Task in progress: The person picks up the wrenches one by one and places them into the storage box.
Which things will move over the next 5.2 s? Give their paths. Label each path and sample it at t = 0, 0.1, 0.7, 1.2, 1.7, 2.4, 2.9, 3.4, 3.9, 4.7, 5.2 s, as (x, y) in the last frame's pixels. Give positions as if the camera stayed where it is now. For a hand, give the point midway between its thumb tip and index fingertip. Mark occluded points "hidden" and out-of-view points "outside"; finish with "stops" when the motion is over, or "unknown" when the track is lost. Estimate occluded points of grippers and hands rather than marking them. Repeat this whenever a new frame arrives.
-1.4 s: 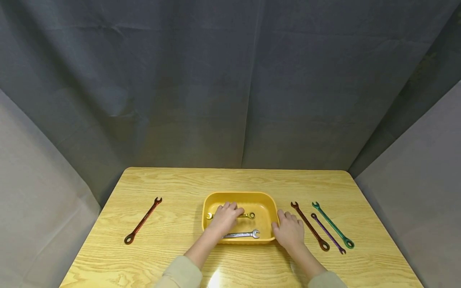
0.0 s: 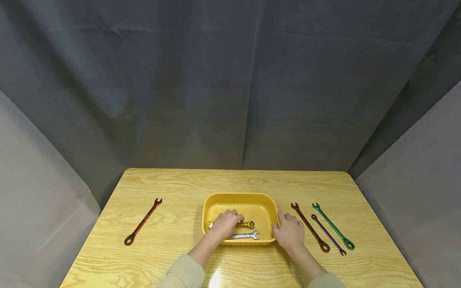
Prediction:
left hand: (245, 222) (245, 223) (245, 225) (244, 226) (245, 227) (245, 226) (244, 218) (238, 213) (228, 207) (211, 200) (199, 200)

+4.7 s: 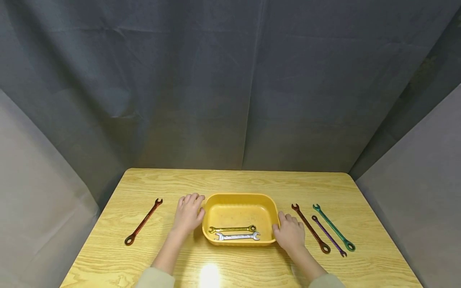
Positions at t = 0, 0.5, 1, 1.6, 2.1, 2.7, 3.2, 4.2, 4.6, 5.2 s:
left hand: (211, 201) (200, 200) (190, 201) (178, 202) (171, 204) (164, 206) (161, 207) (161, 211) stops

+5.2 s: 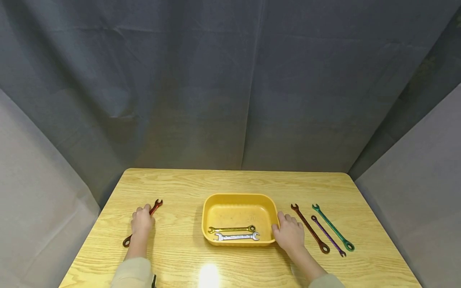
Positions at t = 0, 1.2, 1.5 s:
red wrench: (143, 222) (155, 215) (160, 212)
left hand: (161, 211) (173, 204) (179, 201)

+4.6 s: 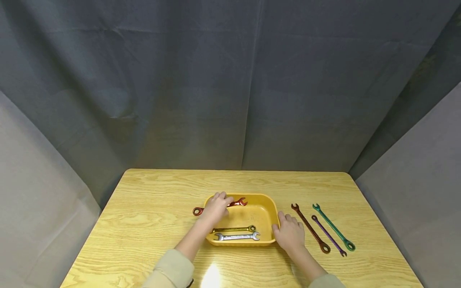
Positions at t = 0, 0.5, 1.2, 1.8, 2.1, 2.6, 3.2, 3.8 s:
red wrench: (220, 206) (227, 208) (234, 212) (236, 216) (236, 218) (237, 220) stops
left hand: (237, 204) (244, 205) (251, 210) (252, 214) (252, 216) (253, 218) stops

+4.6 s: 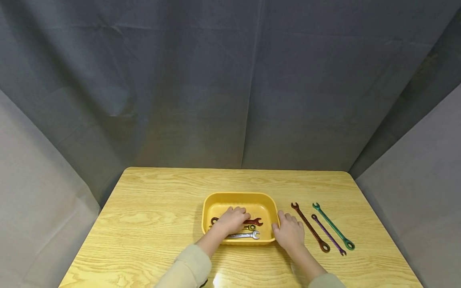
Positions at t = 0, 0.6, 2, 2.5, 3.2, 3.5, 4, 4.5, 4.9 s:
left hand: (252, 219) (248, 214) (213, 207) (212, 210) stops
right hand: (281, 216) (281, 216) (281, 216) (282, 216) (282, 216) (282, 216) (289, 209) (302, 211) (306, 215)

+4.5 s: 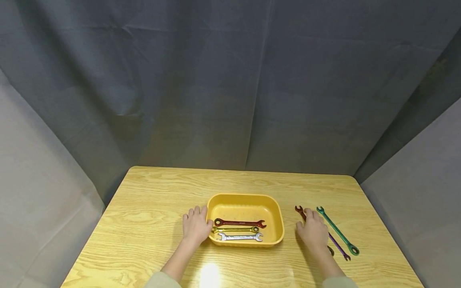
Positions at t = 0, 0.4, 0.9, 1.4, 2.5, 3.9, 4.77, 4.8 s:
dark reddish-brown wrench: (314, 231) (314, 231) (314, 231) (314, 231) (313, 230) (307, 222) (291, 212) (290, 212)
right hand: (306, 214) (310, 218) (311, 220) (313, 220) (313, 224) (305, 216) (287, 206) (286, 205)

